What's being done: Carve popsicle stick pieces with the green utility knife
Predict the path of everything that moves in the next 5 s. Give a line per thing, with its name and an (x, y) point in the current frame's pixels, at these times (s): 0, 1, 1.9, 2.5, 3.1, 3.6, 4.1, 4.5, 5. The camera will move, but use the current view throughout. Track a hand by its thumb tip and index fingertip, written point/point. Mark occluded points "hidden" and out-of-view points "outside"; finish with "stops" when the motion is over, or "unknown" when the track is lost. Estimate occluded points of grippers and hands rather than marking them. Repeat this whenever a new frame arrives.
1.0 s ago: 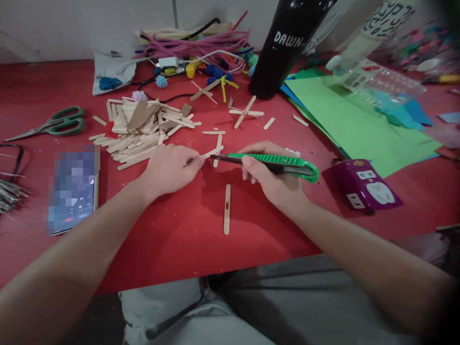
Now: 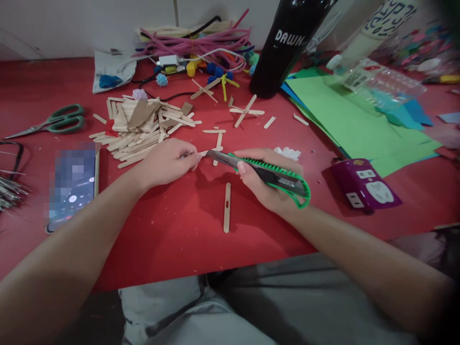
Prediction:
green utility knife: (264, 173) (261, 172) (256, 180) (256, 186) (257, 177) (256, 180) (261, 181) (261, 174) (262, 174)
right hand: (241, 166)/(235, 158) (238, 166)/(232, 159) (234, 174)/(224, 166) (234, 178)/(225, 171) (236, 170)/(227, 163) (235, 173)/(226, 165) (237, 172)/(228, 166) (239, 166)/(230, 159) (239, 165)/(231, 159)

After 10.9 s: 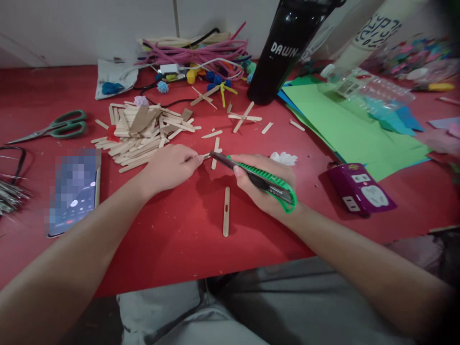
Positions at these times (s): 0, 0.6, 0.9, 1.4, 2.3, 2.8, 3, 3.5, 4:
left hand: (202, 158)/(186, 171) (202, 158)/(188, 173) (203, 158)/(189, 173) (203, 158)/(188, 173) (203, 157)/(188, 172) (203, 158)/(188, 172) (203, 158)/(186, 171) (203, 155)/(186, 169) (201, 142)/(181, 158)

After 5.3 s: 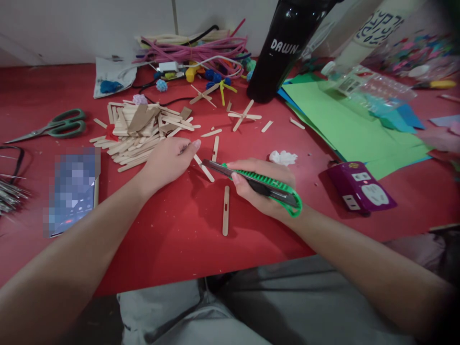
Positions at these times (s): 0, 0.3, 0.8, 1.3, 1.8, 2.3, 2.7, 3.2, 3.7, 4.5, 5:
green utility knife: (259, 185) (255, 190) (254, 191) (252, 189) (252, 192) (257, 188) (268, 169) (256, 184) (252, 188) (251, 194) (251, 198)
right hand: (235, 177)/(228, 173) (233, 181)/(225, 176) (232, 182)/(221, 179) (230, 181)/(221, 176) (229, 184)/(220, 179) (232, 181)/(225, 176) (243, 163)/(237, 157) (232, 177)/(224, 172) (230, 181)/(221, 176) (230, 184)/(220, 180) (231, 188)/(220, 184)

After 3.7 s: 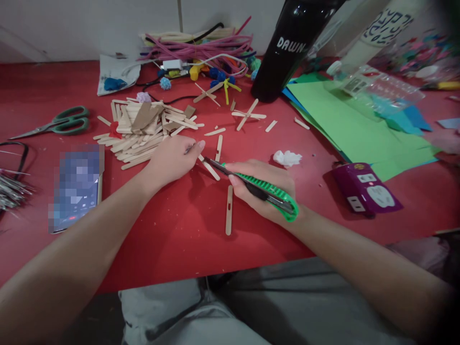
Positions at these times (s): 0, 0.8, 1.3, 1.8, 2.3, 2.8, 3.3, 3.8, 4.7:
green utility knife: (257, 187) (256, 193) (256, 197) (258, 195) (256, 193) (255, 193) (256, 194) (257, 195) (261, 192)

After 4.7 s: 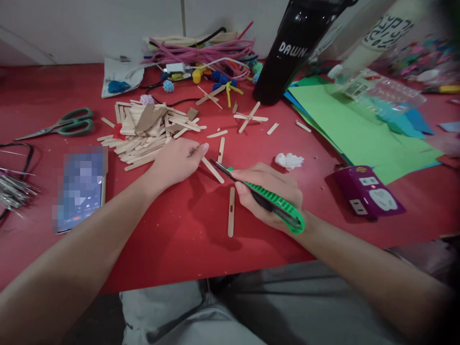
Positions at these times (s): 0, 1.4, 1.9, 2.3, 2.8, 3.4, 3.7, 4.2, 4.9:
green utility knife: (264, 195) (263, 197) (264, 195) (266, 192) (268, 185) (260, 197) (268, 191) (271, 174) (275, 170)
left hand: (208, 145)/(189, 159) (208, 146)/(190, 159) (209, 147)/(191, 162) (209, 148)/(191, 163) (210, 148)/(191, 162) (208, 144)/(187, 156) (210, 145)/(188, 159) (206, 142)/(186, 157) (211, 157)/(198, 168)
right hand: (239, 187)/(231, 180) (240, 188)/(231, 186) (237, 186)/(228, 182) (235, 180)/(225, 180) (232, 175)/(225, 175) (236, 188)/(223, 181) (238, 184)/(227, 177) (249, 172)/(240, 161) (241, 164)/(239, 164)

